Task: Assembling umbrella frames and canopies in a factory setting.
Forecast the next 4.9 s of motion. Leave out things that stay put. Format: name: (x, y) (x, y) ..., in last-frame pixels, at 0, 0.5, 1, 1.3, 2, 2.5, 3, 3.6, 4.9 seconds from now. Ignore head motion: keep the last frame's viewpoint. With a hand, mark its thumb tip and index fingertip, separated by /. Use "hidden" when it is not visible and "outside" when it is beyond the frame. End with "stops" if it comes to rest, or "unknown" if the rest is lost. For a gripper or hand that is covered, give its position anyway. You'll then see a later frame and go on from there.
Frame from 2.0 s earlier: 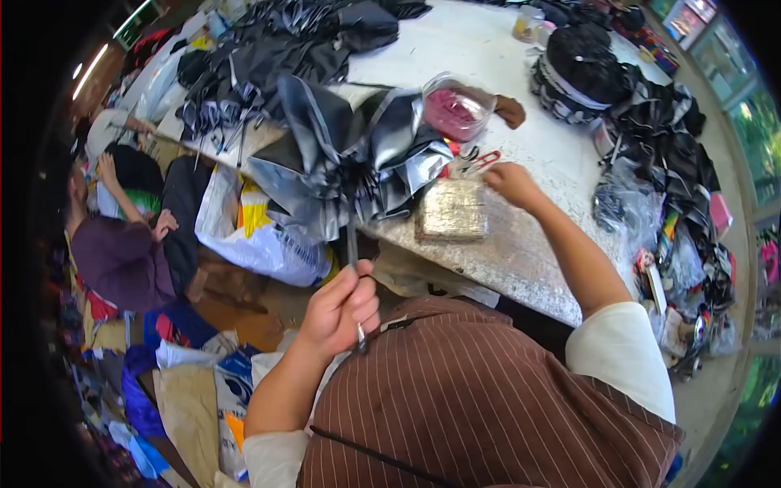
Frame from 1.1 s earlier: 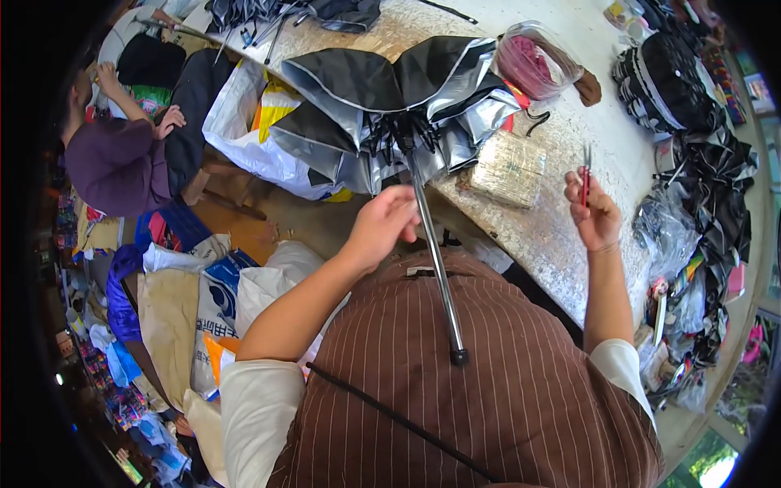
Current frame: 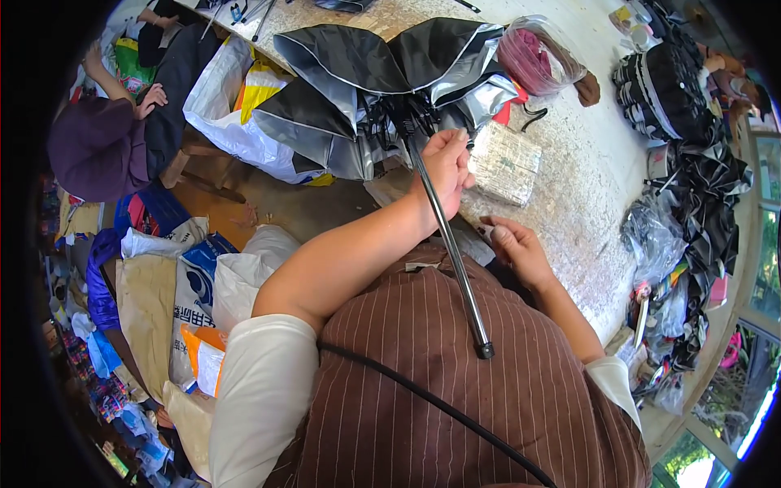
red thread snips: (491, 233) (472, 157) (470, 163) (456, 151) (447, 162) (464, 166) (442, 174) (435, 188) (434, 228)
left hand: (458, 130)/(463, 134) (435, 154)/(440, 158) (422, 171)/(429, 170) (428, 178)/(435, 178) (386, 195)/(393, 196) (406, 199)/(405, 189) (420, 186)/(422, 189) (392, 206)/(391, 205) (331, 202)/(337, 197)
right hand: (494, 232)/(483, 227) (480, 156)/(459, 163) (479, 171)/(463, 177) (465, 152)/(449, 158) (460, 148)/(452, 155) (479, 174)/(479, 158) (459, 185)/(460, 166) (442, 202)/(445, 182) (439, 246)/(437, 228)

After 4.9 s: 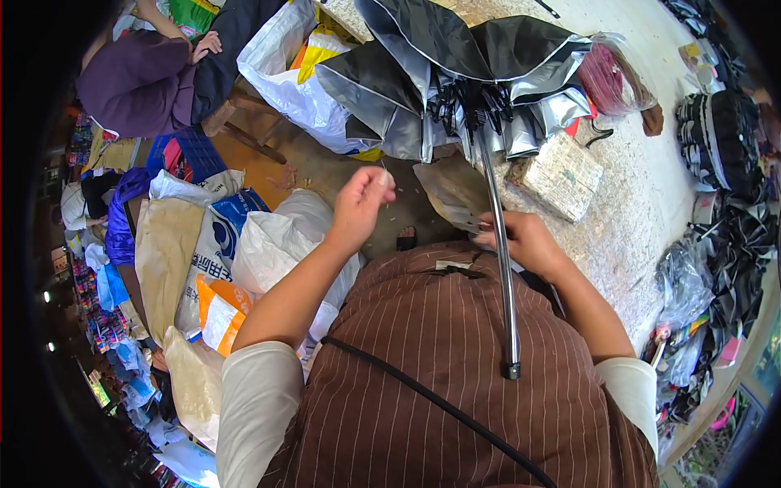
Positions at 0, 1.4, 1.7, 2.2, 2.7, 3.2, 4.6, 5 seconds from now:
black and silver folding umbrella: (466, 91) (497, 139) (537, 169) (472, 191) (535, 137) (624, 116) (757, 217) (750, 217)
red thread snips: (481, 226) hidden hidden hidden (614, 244) stops
left hand: (381, 178)/(387, 174) (360, 166)/(380, 154) (385, 175)/(404, 159) (311, 156)/(327, 142) (525, 209)/(543, 185) (636, 176)/(647, 156) (484, 268)/(480, 258) (475, 258)/(472, 246)
right hand: (484, 245)/(484, 226) (664, 258)/(676, 238) (658, 273)/(665, 255) (622, 425)/(656, 408) (740, 360)/(726, 349) (686, 302)/(655, 277) (750, 258)/(770, 276) (745, 275)/(759, 277)

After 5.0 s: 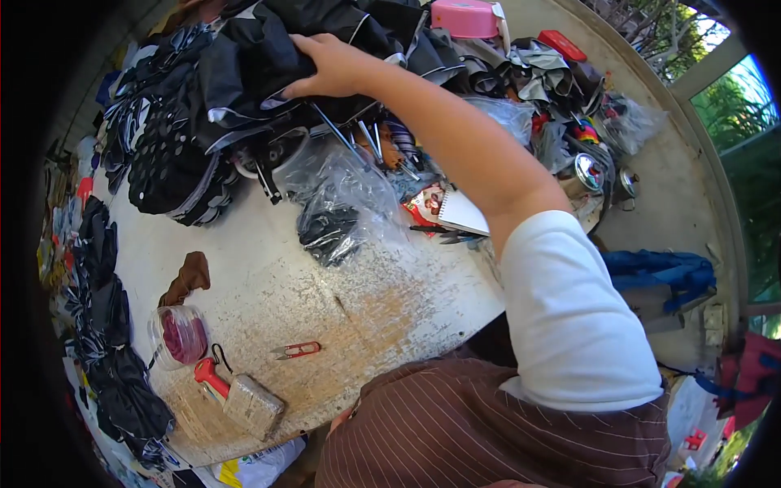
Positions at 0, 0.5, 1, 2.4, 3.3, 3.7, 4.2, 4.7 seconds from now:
brown and silver folding umbrella: (543, 76) (541, 75) (560, 71) (268, 477) outside outside outside outside
left hand: (356, 416)/(352, 408) (338, 424)/(337, 412) (355, 431)/(351, 413) outside/(265, 484) outside outside outside outside
right hand: (294, 87)/(300, 39) (565, 106)/(572, 111) (577, 86)/(569, 92) (328, 473)/(322, 464) outside outside (312, 486)/(310, 478) (290, 486)/(289, 486)

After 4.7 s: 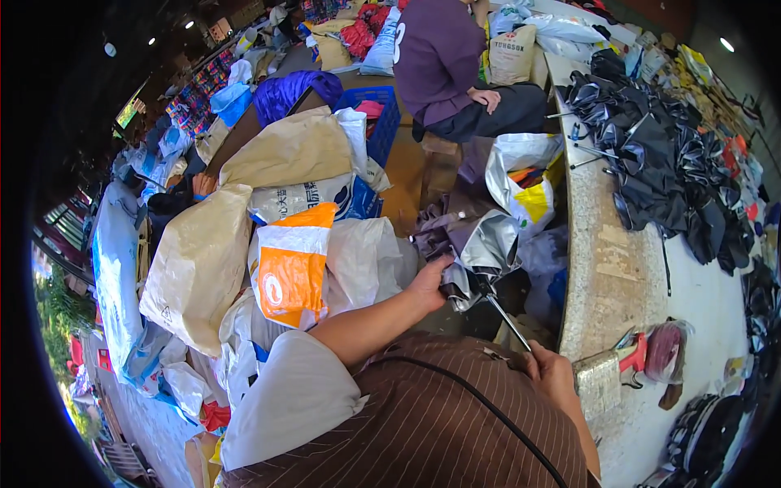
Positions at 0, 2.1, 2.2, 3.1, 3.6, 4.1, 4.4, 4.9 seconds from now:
brown and silver folding umbrella: (472, 250) (327, 54) (375, 84) hidden hidden hidden hidden hidden
black and silver folding umbrella: hidden (622, 146) (622, 146) (641, 173) (736, 217) (729, 307) (737, 266) (724, 311)
left hand: (454, 255)/(465, 260) (358, 80)/(356, 81) (418, 145)/(417, 148) (582, 158)/(580, 153) (666, 225)/(661, 227) (625, 321)/(627, 327) (600, 313)/(608, 319) (619, 327)/(614, 333)
right hand: (533, 358)/(529, 348) (506, 288)/(510, 282) (525, 322)/(530, 316) (636, 385)/(641, 370) (662, 353)/(677, 339) (683, 341)/(685, 327) (681, 312)/(682, 302) (683, 329)/(679, 324)

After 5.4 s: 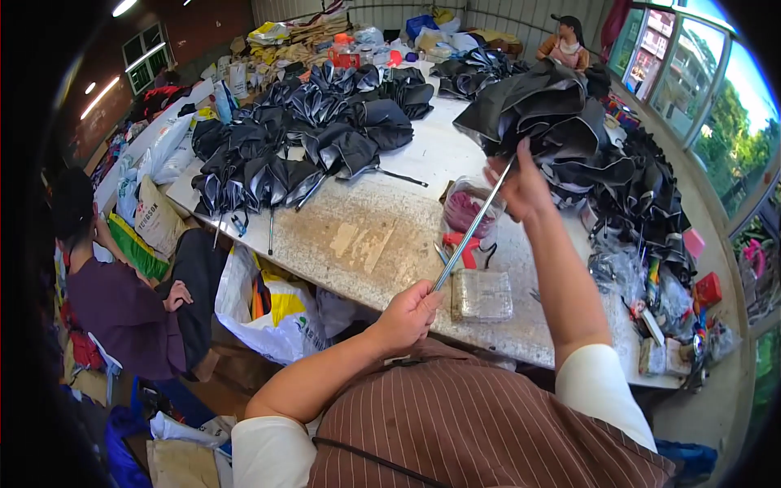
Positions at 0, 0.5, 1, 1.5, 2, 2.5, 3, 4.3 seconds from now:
black and silver folding umbrella: (541, 120) (538, 59) (541, 19) outside outside (433, 99) (494, 180) (477, 77)
left hand: (438, 298)/(438, 305) (442, 293)/(452, 303) (439, 240)/(453, 256) (372, 328)/(389, 350) (352, 338)/(378, 345) (370, 314)/(382, 314) (335, 352)/(347, 357) (349, 331)/(343, 301)
right hand: (522, 143)/(503, 150) (536, 108)/(515, 106) (524, 40)/(512, 44) outside outside (432, 152)/(414, 166) (556, 181)/(552, 178) outside

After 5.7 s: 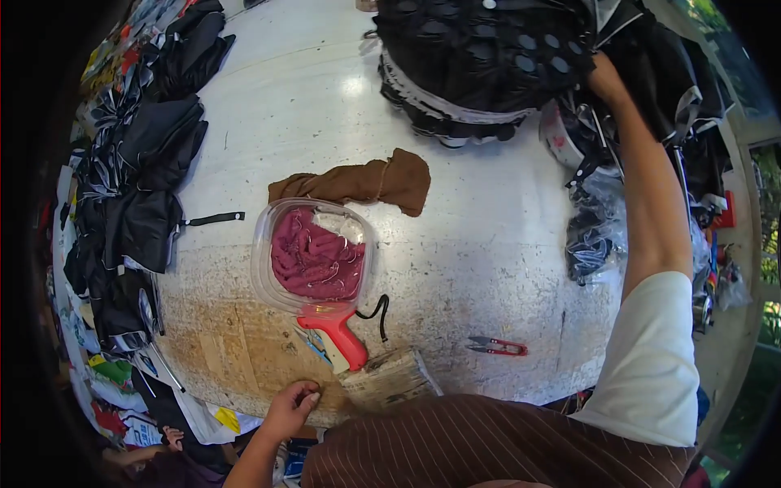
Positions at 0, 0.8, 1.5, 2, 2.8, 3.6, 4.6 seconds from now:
black and silver folding umbrella: (641, 79) (567, 143) outside stops
black and silver folding umbrella: (144, 220) (150, 226) (163, 140) (314, 93) hidden hidden outside
left hand: (315, 400)/(318, 388) (175, 266)/(173, 265) (200, 292)/(209, 287) (340, 432)/(345, 425) outside outside outside
right hand: (571, 56)/(577, 56) (513, 186)/(504, 165) (235, 275)/(225, 231) (509, 126)/(465, 104) unknown

